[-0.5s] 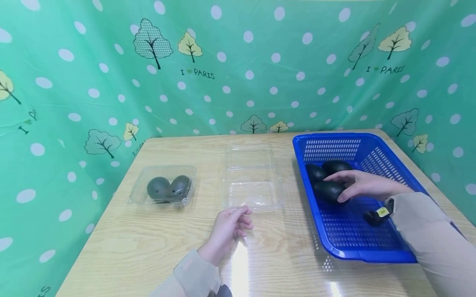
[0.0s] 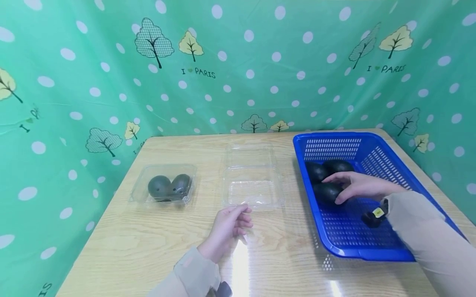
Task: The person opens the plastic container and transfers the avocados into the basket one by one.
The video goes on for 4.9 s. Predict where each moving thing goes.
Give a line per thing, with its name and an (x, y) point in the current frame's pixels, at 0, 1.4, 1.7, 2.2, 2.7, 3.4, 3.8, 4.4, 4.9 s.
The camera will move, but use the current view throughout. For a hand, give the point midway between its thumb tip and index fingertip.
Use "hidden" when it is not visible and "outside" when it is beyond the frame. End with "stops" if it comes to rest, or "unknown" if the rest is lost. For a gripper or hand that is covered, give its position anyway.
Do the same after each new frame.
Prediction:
clear plastic clamshell container: (252, 177) (248, 167) stops
left hand: (247, 210) (245, 206) (236, 204) (220, 200) (202, 198) (175, 202) (165, 203) stops
right hand: (329, 193) (319, 164) (311, 159) (296, 146) (274, 146) (234, 150) (211, 161) (183, 175) (178, 196)

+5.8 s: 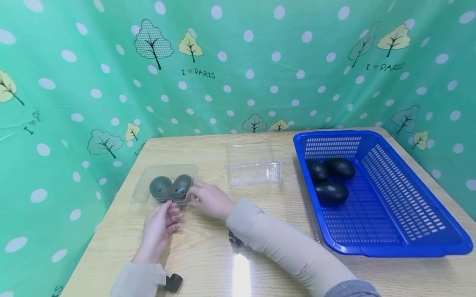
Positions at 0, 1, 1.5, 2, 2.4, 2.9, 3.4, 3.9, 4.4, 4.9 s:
right hand: (183, 205) (183, 206) (184, 204) (186, 204) (186, 202) (178, 196) (183, 187) (182, 166) (182, 153) (189, 154)

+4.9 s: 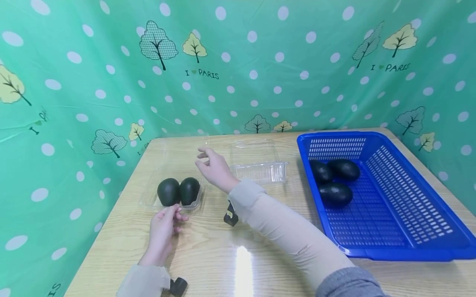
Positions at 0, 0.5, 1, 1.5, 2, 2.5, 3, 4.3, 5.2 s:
dark avocado: (190, 191) (190, 191) (190, 191) (187, 191) (186, 191) (186, 190) (185, 188) (184, 186) (185, 182)
right hand: (193, 154) (188, 163) (183, 175) (181, 185) (182, 193) (180, 196) (178, 194) (177, 189) (178, 183)

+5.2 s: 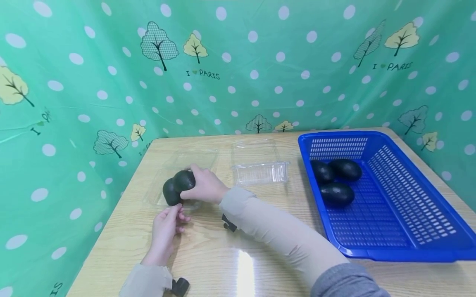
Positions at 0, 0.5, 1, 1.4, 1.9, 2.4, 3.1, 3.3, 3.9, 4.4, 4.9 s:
dark avocado: (185, 181) (187, 177) (190, 175) (201, 175) (219, 173) (239, 166) (273, 151) (285, 148) (311, 147) (334, 152) (348, 159)
right hand: (178, 183) (180, 180) (183, 176) (193, 174) (214, 172) (235, 164) (272, 148) (283, 146) (311, 145) (335, 149) (351, 154)

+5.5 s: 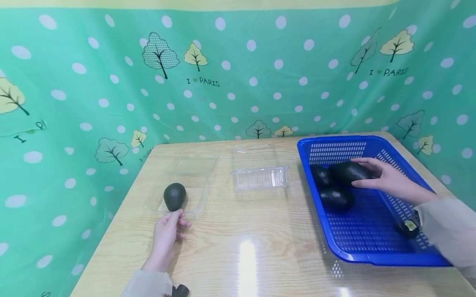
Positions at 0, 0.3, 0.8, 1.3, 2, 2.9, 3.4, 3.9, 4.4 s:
dark avocado: (350, 174) (351, 177) (353, 183) (354, 185) (356, 185) (357, 185) (356, 185) (361, 192) (359, 199)
right hand: (353, 171) (354, 176) (353, 181) (352, 183) (354, 185) (356, 185) (356, 185) (355, 182) (356, 180)

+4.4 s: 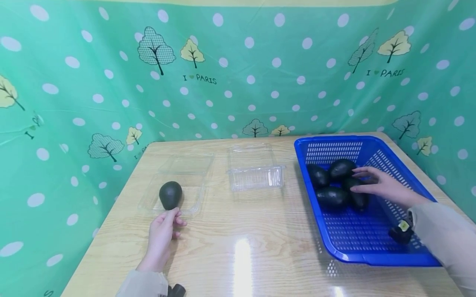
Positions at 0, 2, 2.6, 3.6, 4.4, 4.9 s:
right hand: (352, 180) (330, 173) (325, 170) (316, 159) (294, 149) (283, 142)

